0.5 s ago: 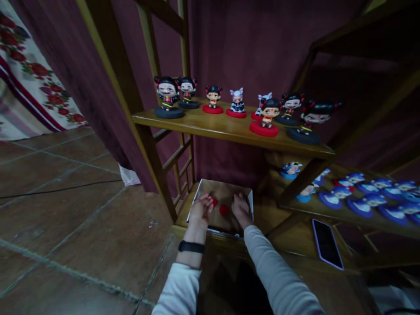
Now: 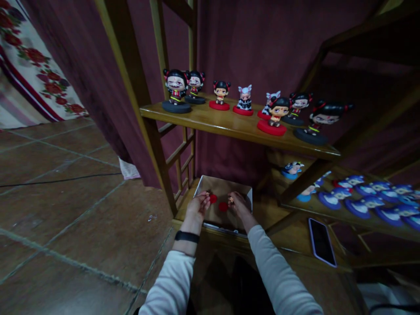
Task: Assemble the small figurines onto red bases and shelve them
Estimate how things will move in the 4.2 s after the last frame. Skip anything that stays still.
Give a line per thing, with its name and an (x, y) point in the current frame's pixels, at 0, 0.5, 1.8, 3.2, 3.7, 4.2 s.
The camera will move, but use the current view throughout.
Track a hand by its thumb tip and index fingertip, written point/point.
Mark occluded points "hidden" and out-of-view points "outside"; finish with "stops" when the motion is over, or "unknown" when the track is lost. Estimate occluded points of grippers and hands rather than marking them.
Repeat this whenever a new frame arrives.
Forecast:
left hand: (208, 198)/(206, 193) (216, 203)/(216, 200) (217, 197)/(221, 198) (219, 198)/(222, 197) (224, 199)/(227, 198) (231, 204)/(228, 202)

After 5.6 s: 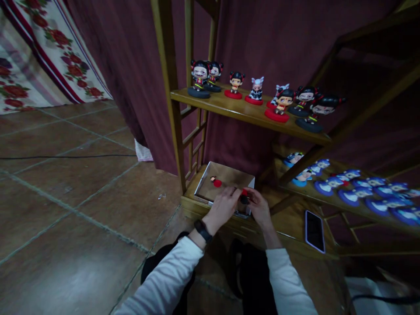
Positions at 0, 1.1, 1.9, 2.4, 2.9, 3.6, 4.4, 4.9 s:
small black-haired figurine: (244, 199) (244, 243) (236, 241) (236, 240) (236, 236) (235, 238) stops
round red base: (244, 192) (243, 236) (234, 253) (235, 251) (233, 246) (235, 247) stops
left hand: (236, 200)/(244, 194) (237, 246)/(244, 237) (236, 251)/(231, 240) (237, 247)/(233, 239) (238, 249)/(231, 237) (237, 247)/(233, 237) (239, 249)/(233, 235) (239, 250)/(234, 233)
right hand: (244, 201)/(245, 190) (243, 249)/(245, 232) (238, 253)/(235, 241) (239, 250)/(236, 240) (238, 250)/(235, 240) (241, 247)/(238, 235) (240, 250)/(237, 237) (239, 250)/(237, 234)

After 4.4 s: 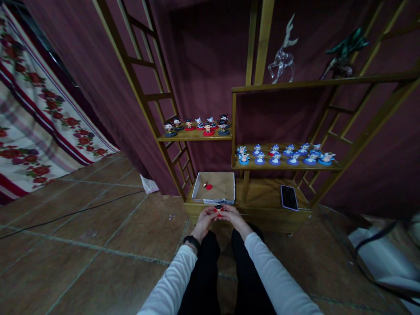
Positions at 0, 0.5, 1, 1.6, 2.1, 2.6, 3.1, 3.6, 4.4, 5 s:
small black-haired figurine: (219, 208) (218, 210) (219, 209) (206, 194) (220, 205) (228, 205) (228, 203) (212, 195) (191, 129) (190, 132)
round red base: (219, 216) (218, 216) (215, 213) (205, 199) (218, 210) (215, 207) (212, 203) (209, 200) (191, 135) (190, 138)
left hand: (220, 214)/(217, 210) (219, 214)/(218, 208) (222, 218)/(219, 209) (211, 200)/(207, 195) (219, 214)/(217, 205) (219, 213)/(221, 205) (219, 214)/(219, 204) (213, 203)/(210, 195) (197, 135)/(193, 132) (198, 136)/(194, 132)
right hand: (219, 213)/(218, 208) (218, 213)/(218, 207) (218, 213)/(218, 208) (221, 208)/(219, 206) (222, 212)/(220, 205) (220, 212)/(220, 202) (220, 212)/(219, 205) (223, 207)/(220, 204) stops

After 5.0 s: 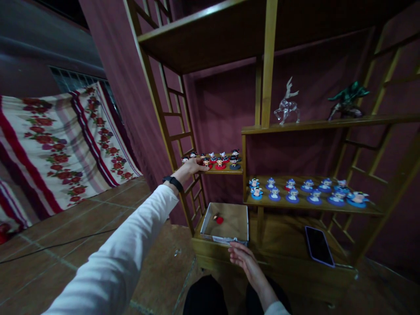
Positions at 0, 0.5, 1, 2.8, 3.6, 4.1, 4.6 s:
small black-haired figurine: (205, 162) (206, 162) (217, 162) hidden (209, 162) stops
round red base: (205, 168) (206, 168) (218, 168) hidden (209, 167) stops
small black-haired figurine: (216, 217) (216, 217) (216, 217) (216, 217) (216, 217) (225, 210) (236, 213)
left hand: (211, 170)/(208, 166) (210, 169)/(204, 157) (224, 169)/(216, 154) unknown
right hand: (237, 250)/(232, 245) (238, 249)/(233, 245) (238, 250)/(233, 246) (235, 244)/(232, 241) (218, 216)/(217, 215) (223, 211)/(224, 207) (235, 213)/(237, 211)

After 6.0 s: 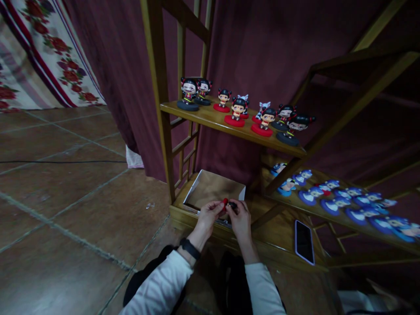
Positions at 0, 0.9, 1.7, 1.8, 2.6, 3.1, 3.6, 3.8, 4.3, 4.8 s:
small black-haired figurine: (231, 206) (224, 203) (235, 207) (236, 208) (230, 207) (239, 230) (236, 253) (229, 254) (224, 248) (222, 242)
round red base: (224, 202) (220, 210) (231, 201) (232, 201) (224, 206) (227, 221) (230, 242) (224, 253) (220, 252) (217, 247)
left hand: (224, 205)/(224, 204) (224, 206)/(222, 206) (230, 206)/(234, 199) (230, 207)/(235, 200) (228, 210)/(228, 201) (237, 241)/(237, 225) (232, 262)/(235, 246) (231, 260)/(231, 247) (225, 255)/(222, 249) (220, 248)/(218, 243)
right hand: (229, 206)/(229, 201) (227, 209)/(228, 199) (233, 209)/(234, 204) (235, 210)/(236, 205) (230, 212)/(231, 205) (236, 235)/(237, 221) (234, 258)/(235, 241) (232, 263)/(232, 246) (229, 259)/(226, 245) (224, 254)/(224, 247)

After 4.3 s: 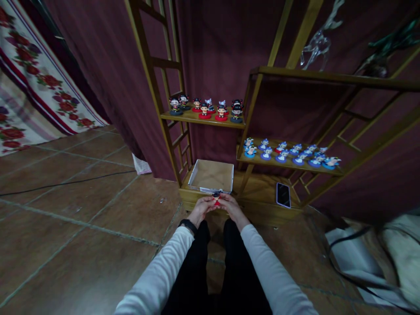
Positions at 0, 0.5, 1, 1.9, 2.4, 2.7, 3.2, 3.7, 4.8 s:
round red base: (217, 204) (215, 203) (216, 203) (216, 205) (217, 204) (216, 205) (216, 204) (215, 198) (219, 195)

